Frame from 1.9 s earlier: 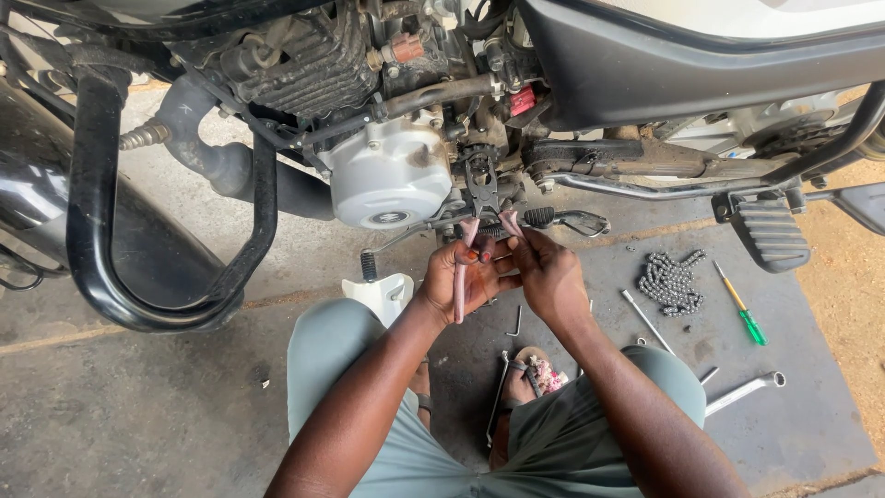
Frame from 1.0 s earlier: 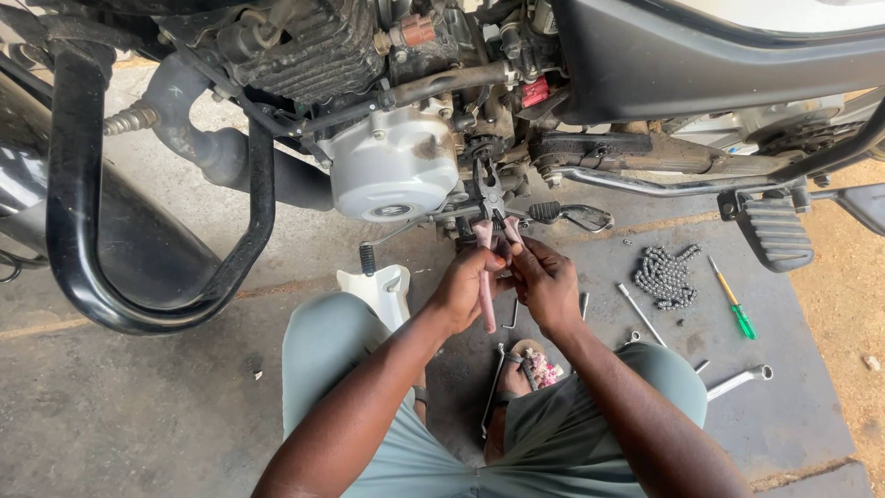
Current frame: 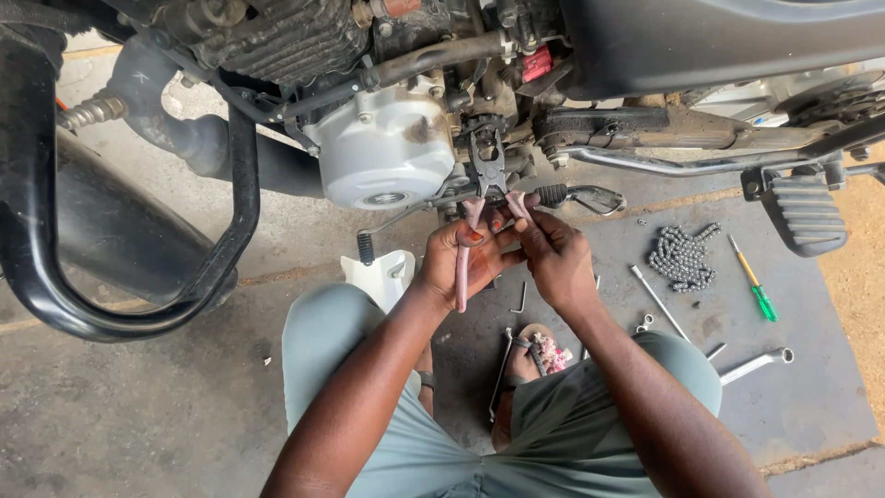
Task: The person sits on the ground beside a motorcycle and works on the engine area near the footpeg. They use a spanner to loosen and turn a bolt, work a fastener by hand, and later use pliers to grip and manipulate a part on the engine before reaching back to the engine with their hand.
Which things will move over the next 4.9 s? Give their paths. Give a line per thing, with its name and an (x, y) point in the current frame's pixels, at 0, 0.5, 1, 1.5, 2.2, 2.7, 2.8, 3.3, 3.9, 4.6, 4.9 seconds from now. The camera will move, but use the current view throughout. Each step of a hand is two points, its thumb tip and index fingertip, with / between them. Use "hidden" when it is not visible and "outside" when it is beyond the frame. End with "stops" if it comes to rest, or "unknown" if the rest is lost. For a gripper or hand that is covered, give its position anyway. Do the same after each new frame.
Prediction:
left hand: (473, 232)/(476, 238) (477, 232)/(506, 212) (491, 228)/(511, 214) (495, 249)/(511, 223) (483, 233)/(496, 229) (482, 234)/(489, 232) (482, 234)/(489, 231) (485, 233)/(490, 231) (479, 228)/(493, 231) (477, 236)/(481, 237) (483, 231)/(509, 203)
right hand: (519, 221)/(519, 219) (518, 222)/(515, 227) (518, 224)/(502, 232) (513, 233)/(499, 245) (522, 220)/(512, 235) (523, 222)/(512, 232) (522, 221)/(511, 232) (521, 221)/(511, 237) (521, 223)/(521, 225) (519, 223)/(517, 237) (517, 224)/(511, 246)

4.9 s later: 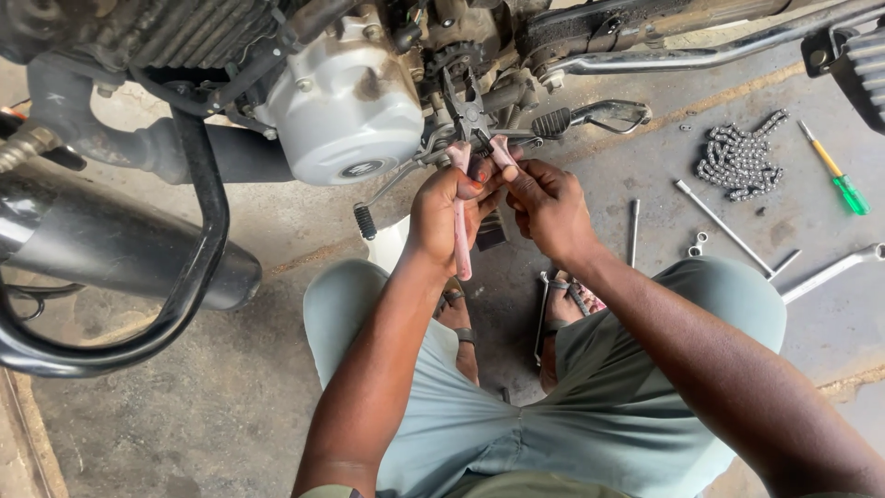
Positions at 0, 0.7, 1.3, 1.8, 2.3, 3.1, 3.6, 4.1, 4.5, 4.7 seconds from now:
left hand: (469, 184)/(498, 145) (469, 192)/(475, 189) (460, 189)/(475, 180) (467, 187)/(479, 184) (470, 185)/(478, 181) (471, 182)/(481, 178) (470, 194)/(474, 192) stops
right hand: (510, 168)/(508, 193) (508, 175)/(503, 197) (509, 168)/(500, 189) (511, 162)/(504, 184) (511, 164)/(508, 184) (508, 168)/(503, 195) (516, 169)/(516, 163) (515, 167)/(514, 179) (508, 170)/(510, 193) (507, 171)/(505, 198)

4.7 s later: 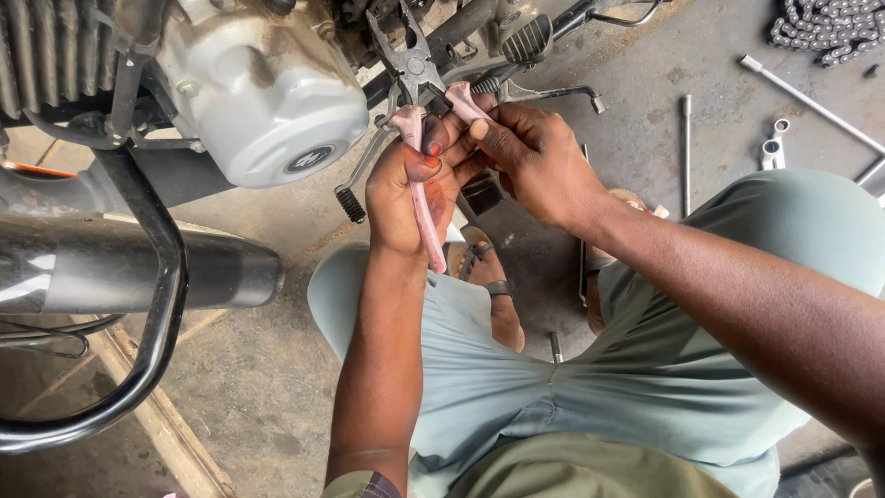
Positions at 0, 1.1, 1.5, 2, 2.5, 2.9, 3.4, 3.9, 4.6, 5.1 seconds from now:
pink-handled pliers: (430, 113) (562, 227) (543, 228) (538, 228) (533, 266) (538, 277) (531, 332) (514, 334) stops
small metal sprocket lock plate: hidden (560, 144) (545, 166) (554, 133) (554, 133) (554, 133) (554, 133) (554, 133) hidden hidden
left hand: (420, 161)/(429, 157) (562, 230)/(569, 236) (553, 220)/(551, 231) (551, 225)/(548, 236) (548, 287)/(540, 249) (554, 273)/(540, 260) (574, 293)/(567, 272) (569, 267)/(559, 250) (565, 275)/(570, 244) (576, 277)/(570, 256)
right hand: (476, 122)/(486, 154) (672, 85)/(673, 80) (652, 101)/(648, 92) (649, 99)/(639, 91) (629, 105)/(627, 99) (629, 114)/(626, 108) (618, 102)/(628, 107) (413, 32)/(429, 50) outside outside/(373, 2)

